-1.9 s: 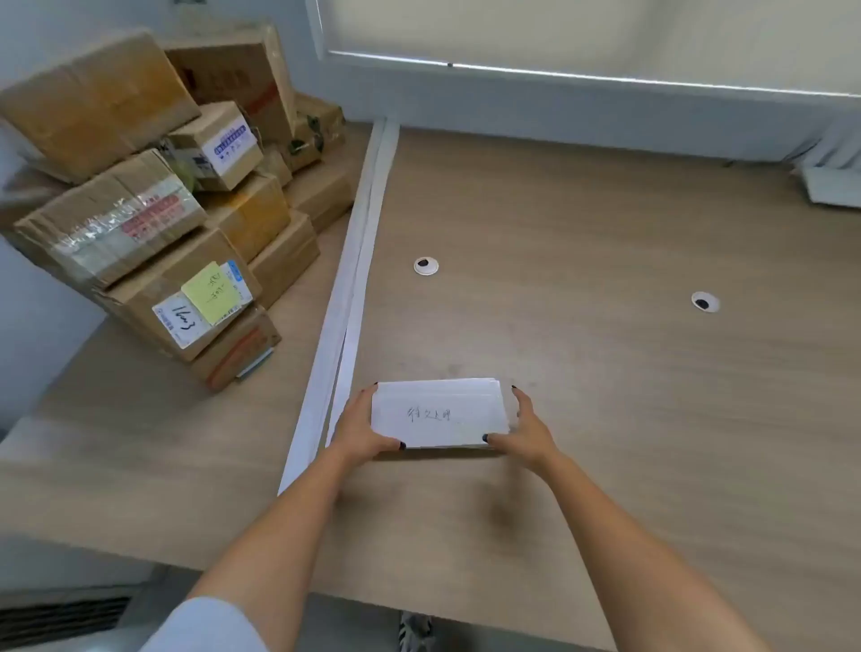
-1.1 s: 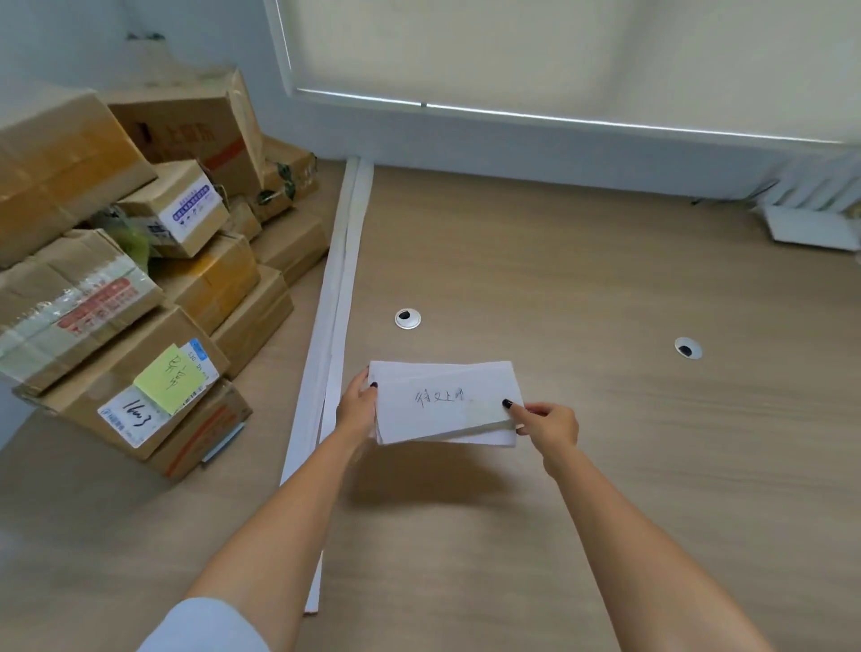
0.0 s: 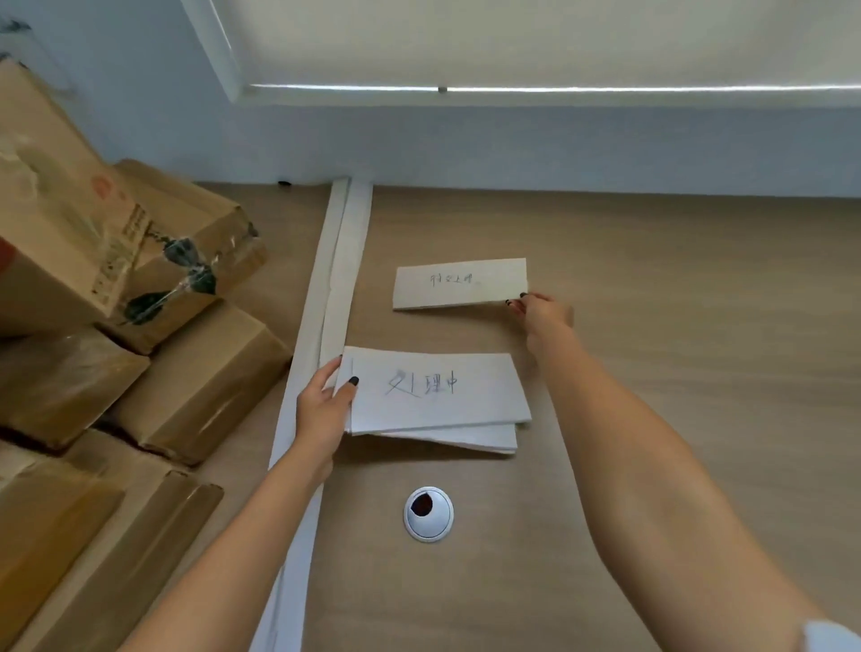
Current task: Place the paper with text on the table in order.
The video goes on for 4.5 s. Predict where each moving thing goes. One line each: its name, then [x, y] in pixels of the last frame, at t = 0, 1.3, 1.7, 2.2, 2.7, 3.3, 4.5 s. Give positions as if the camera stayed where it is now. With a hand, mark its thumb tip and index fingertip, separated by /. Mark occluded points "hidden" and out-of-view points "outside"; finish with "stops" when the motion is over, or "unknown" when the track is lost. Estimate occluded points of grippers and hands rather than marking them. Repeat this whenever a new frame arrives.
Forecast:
white card marked 待处理: [460, 284] [444, 249] stops
white card marked 处理中: [433, 390] [606, 430] [605, 363] [566, 303] [614, 271] [615, 254] [615, 254]
white card marked 已完成: [464, 438] [627, 471] [560, 404] [547, 382] [548, 375] [562, 367] outside
left hand: [353, 378]/[342, 354] [513, 458]/[488, 414] [500, 391]/[485, 363] [481, 371]/[478, 349] [482, 357]/[483, 335] [500, 351]/[497, 328] outside
right hand: [520, 305]/[520, 297] [726, 455]/[729, 453] [700, 379]/[697, 383] [638, 319]/[642, 317] [685, 295]/[680, 290] [712, 272]/[721, 264] outside

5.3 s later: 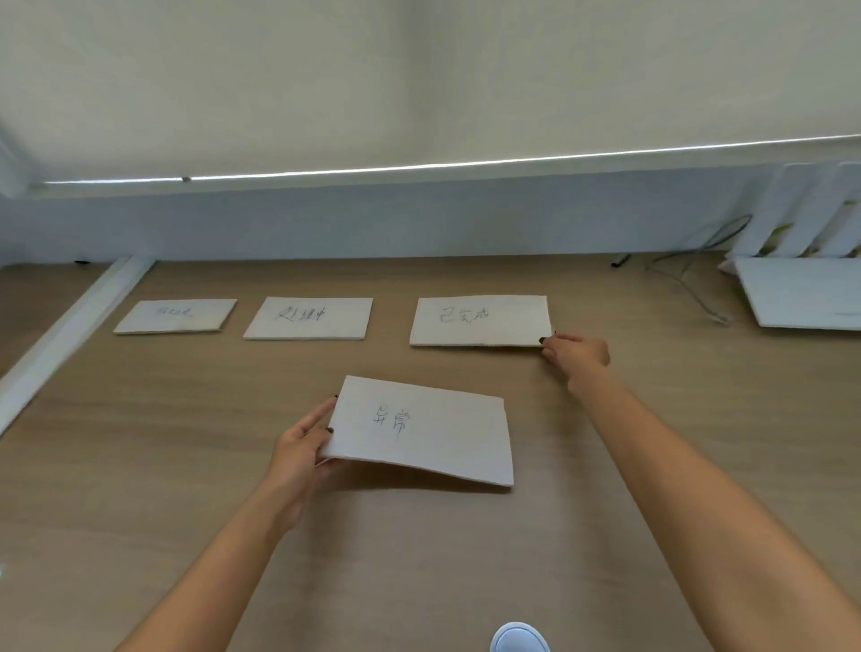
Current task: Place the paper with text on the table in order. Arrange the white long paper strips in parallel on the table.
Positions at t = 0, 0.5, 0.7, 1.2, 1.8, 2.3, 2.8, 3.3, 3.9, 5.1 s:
white card marked 异常: [420, 430] [482, 396] [566, 386] [647, 344] [662, 326] stops
long white paper strip: [61, 343] [61, 343] [61, 343] [61, 343] [61, 343] [61, 343] [61, 343] [61, 343] [61, 343] outside
left hand: [326, 435]/[338, 400] [394, 423]/[393, 388] [500, 405]/[487, 377] [600, 385]/[580, 352] [598, 380]/[581, 332] [502, 639]/[485, 524] unknown
right hand: [539, 344]/[548, 339] [559, 371]/[568, 383] [641, 404]/[656, 391] [699, 377]/[712, 354] [718, 381]/[726, 333] outside/[729, 518] unknown

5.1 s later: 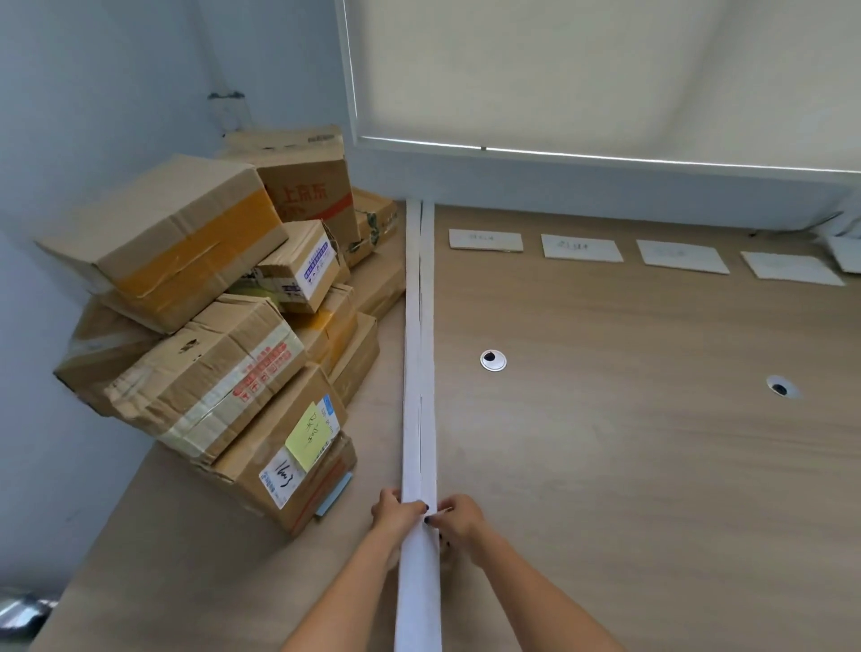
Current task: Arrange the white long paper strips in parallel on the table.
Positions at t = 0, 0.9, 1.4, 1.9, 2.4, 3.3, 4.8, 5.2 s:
long white paper strip: [424, 397] [460, 402] [457, 390] [441, 397] [441, 388] stops
long white paper strip: hidden [430, 399] [432, 387] [422, 390] [425, 382] [569, 404] [581, 426] [581, 426]
long white paper strip: hidden hidden hidden hidden hidden [541, 409] [635, 465] [741, 463]
long white paper strip: hidden hidden hidden hidden hidden [600, 437] [705, 471] [817, 464]
long white paper strip: hidden [418, 397] [422, 384] [413, 388] [424, 384] [591, 433] [692, 467] [797, 459]
left hand: [423, 506]/[403, 493] [443, 524]/[401, 497] [444, 523]/[410, 498] [429, 492]/[418, 500] [439, 472]/[427, 476] [611, 475]/[590, 480] [712, 492]/[685, 494] [817, 496]/[792, 500]
right hand: [430, 521]/[435, 514] [488, 521]/[480, 517] [476, 527]/[478, 519] [455, 528]/[461, 523] [452, 482]/[449, 496] [649, 484]/[639, 472] [735, 542]/[704, 510] outside/[837, 530]

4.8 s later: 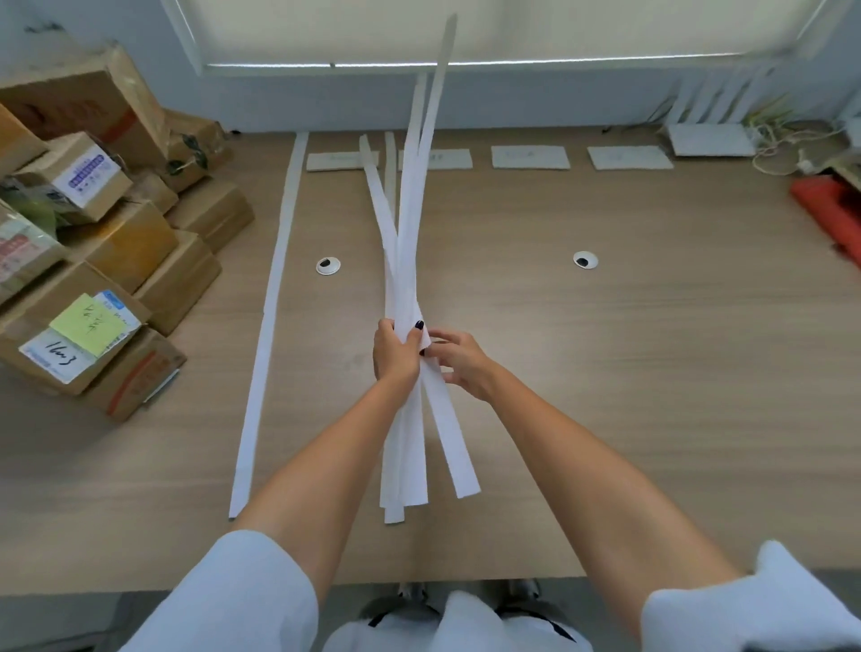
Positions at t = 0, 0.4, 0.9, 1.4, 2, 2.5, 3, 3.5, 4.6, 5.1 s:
long white paper strip: [414, 329] [513, 319] [530, 298] [532, 308] stops
long white paper strip: [406, 307] [461, 293] [458, 287] [491, 286] [600, 289] [653, 304] [669, 302] [660, 310] stops
long white paper strip: [404, 307] [463, 292] [464, 285] [495, 283] [614, 281] [632, 282] [630, 274] [655, 281] [783, 322] [799, 326]
left hand: [415, 323]/[404, 331] [501, 316]/[487, 324] [507, 308]/[497, 318] [537, 304]/[523, 311] [684, 301]/[671, 313] [710, 305]/[697, 314] [710, 299]/[697, 306] [733, 307]/[722, 311] outside outside
right hand: [424, 357]/[410, 339] [554, 368]/[539, 348] [566, 363]/[554, 344] [558, 347]/[546, 349] [722, 337]/[695, 330] [765, 361]/[743, 345] [769, 384]/[757, 368] [768, 358]/[752, 359] [850, 388]/[829, 378] outside/[855, 370]

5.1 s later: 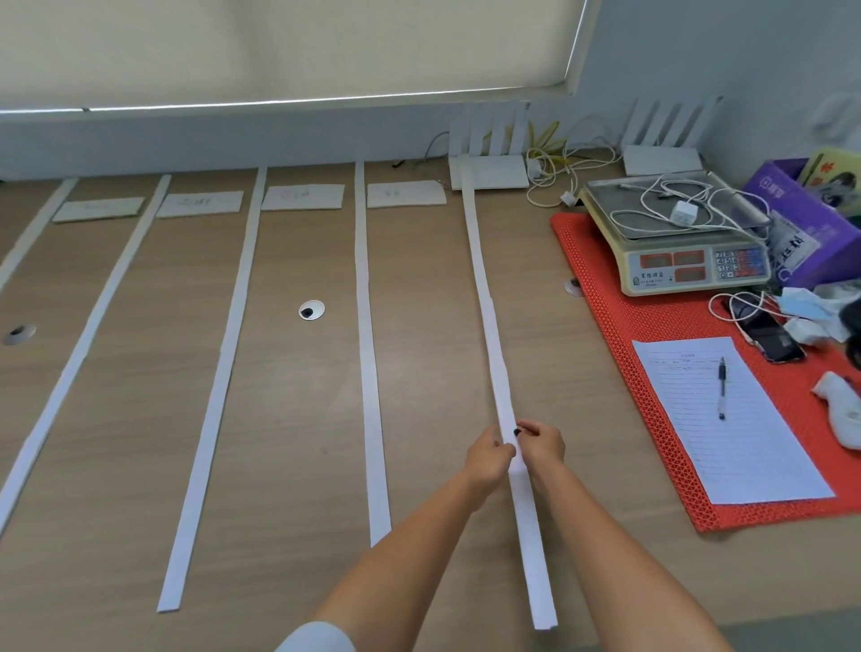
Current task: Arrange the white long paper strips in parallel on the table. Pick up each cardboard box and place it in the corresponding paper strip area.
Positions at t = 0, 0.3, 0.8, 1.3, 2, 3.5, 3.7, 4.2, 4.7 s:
long white paper strip: [498, 374] [491, 339] stops
left hand: [507, 450]/[506, 428] [483, 434]/[475, 412] [408, 501]/[404, 455] [371, 459]/[370, 422] outside outside outside outside outside
right hand: [526, 437]/[519, 425] [533, 422]/[539, 411] [490, 463]/[488, 451] [458, 425]/[467, 395] outside outside outside outside outside

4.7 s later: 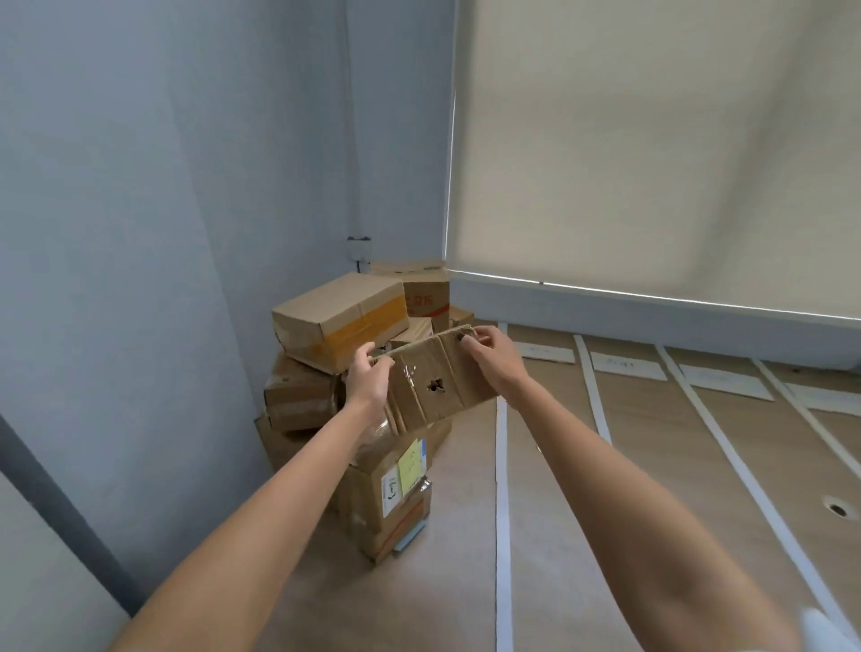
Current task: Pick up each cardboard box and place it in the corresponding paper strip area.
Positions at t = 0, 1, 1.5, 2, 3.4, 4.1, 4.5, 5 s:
small cardboard box with red-printed tape and green sticky note: [433, 379] [548, 440] [569, 428] [591, 451] outside outside outside outside
left hand: [383, 354]/[373, 342] [502, 438]/[488, 398] [524, 432]/[506, 412] [544, 460]/[541, 428] outside outside [859, 419]/[839, 408] outside
right hand: [462, 336]/[468, 330] [584, 476]/[604, 412] [603, 441]/[627, 440] [626, 468]/[641, 449] outside outside outside outside

